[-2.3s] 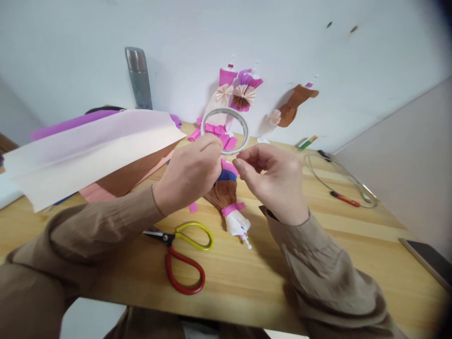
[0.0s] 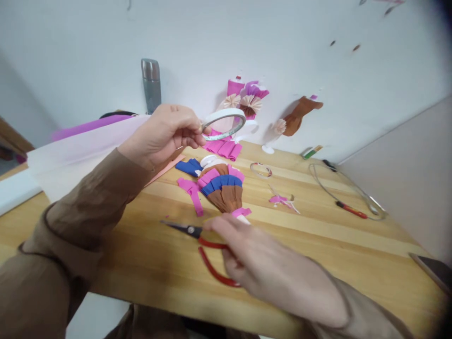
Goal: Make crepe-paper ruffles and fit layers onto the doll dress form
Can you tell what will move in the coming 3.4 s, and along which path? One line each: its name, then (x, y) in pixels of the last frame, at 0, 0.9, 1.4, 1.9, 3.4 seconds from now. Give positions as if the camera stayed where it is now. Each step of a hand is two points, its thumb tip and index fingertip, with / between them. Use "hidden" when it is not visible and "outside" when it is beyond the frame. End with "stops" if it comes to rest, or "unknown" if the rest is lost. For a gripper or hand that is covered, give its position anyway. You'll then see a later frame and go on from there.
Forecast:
white tape roll: (222, 124) (238, 137) (215, 114) (229, 128) (245, 158)
red and yellow scissors: hidden (281, 174) (253, 221) (192, 236) (192, 236)
left hand: (198, 130)/(199, 133) (212, 145)/(211, 149) (190, 124)/(193, 131) (199, 136)/(205, 145) (219, 161)/(218, 170)

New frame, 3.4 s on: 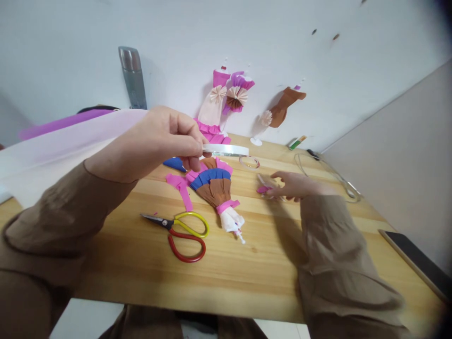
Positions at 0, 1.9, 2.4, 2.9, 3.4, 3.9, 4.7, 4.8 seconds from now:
white tape roll: (225, 151) (226, 142) (227, 158) (223, 147) (217, 151) (218, 151) (233, 161) (234, 160)
left hand: (200, 154)/(199, 164) (214, 146)/(210, 151) (210, 162)/(211, 168) (205, 152)/(205, 157) (205, 154)/(204, 159) (204, 154)/(205, 159) (217, 165)/(217, 171) (216, 165)/(216, 170)

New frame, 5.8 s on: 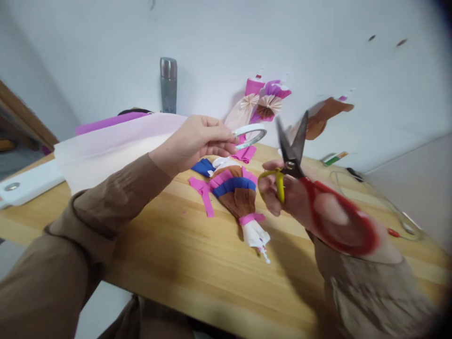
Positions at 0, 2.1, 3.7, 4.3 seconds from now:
white tape roll: (248, 136) (248, 137) (297, 206) (305, 208)
red and yellow scissors: (309, 188) (302, 192) (281, 200) (281, 200)
small piece of white tape: hidden hidden (264, 197) (268, 215)
left hand: (236, 136)/(235, 142) (233, 145)/(235, 150) (260, 200)/(255, 206) (260, 216)/(257, 221)
right hand: (313, 196)/(260, 174) (281, 198)/(280, 180) (307, 211)/(296, 209) (274, 220)/(269, 215)

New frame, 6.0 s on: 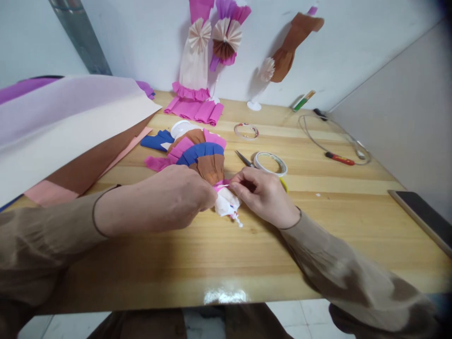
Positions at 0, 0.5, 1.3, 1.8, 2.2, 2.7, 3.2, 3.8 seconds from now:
right hand: (233, 183)/(235, 190) (234, 182)/(236, 190) (231, 181)/(232, 186) (233, 177)/(236, 182) (239, 177)/(240, 182) (229, 182)/(225, 180) (231, 185)/(233, 193) (232, 188)/(231, 195)

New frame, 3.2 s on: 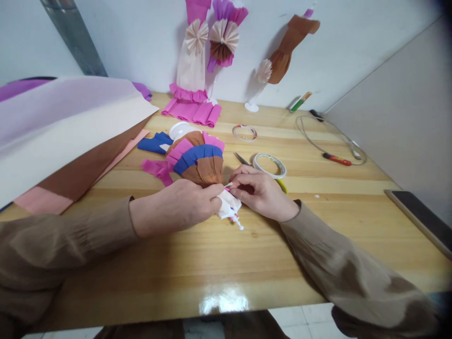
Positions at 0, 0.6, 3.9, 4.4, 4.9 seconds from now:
right hand: (231, 189)/(232, 196) (232, 191)/(231, 198) (235, 180)/(232, 168) (228, 186)/(239, 198) (231, 185)/(234, 193)

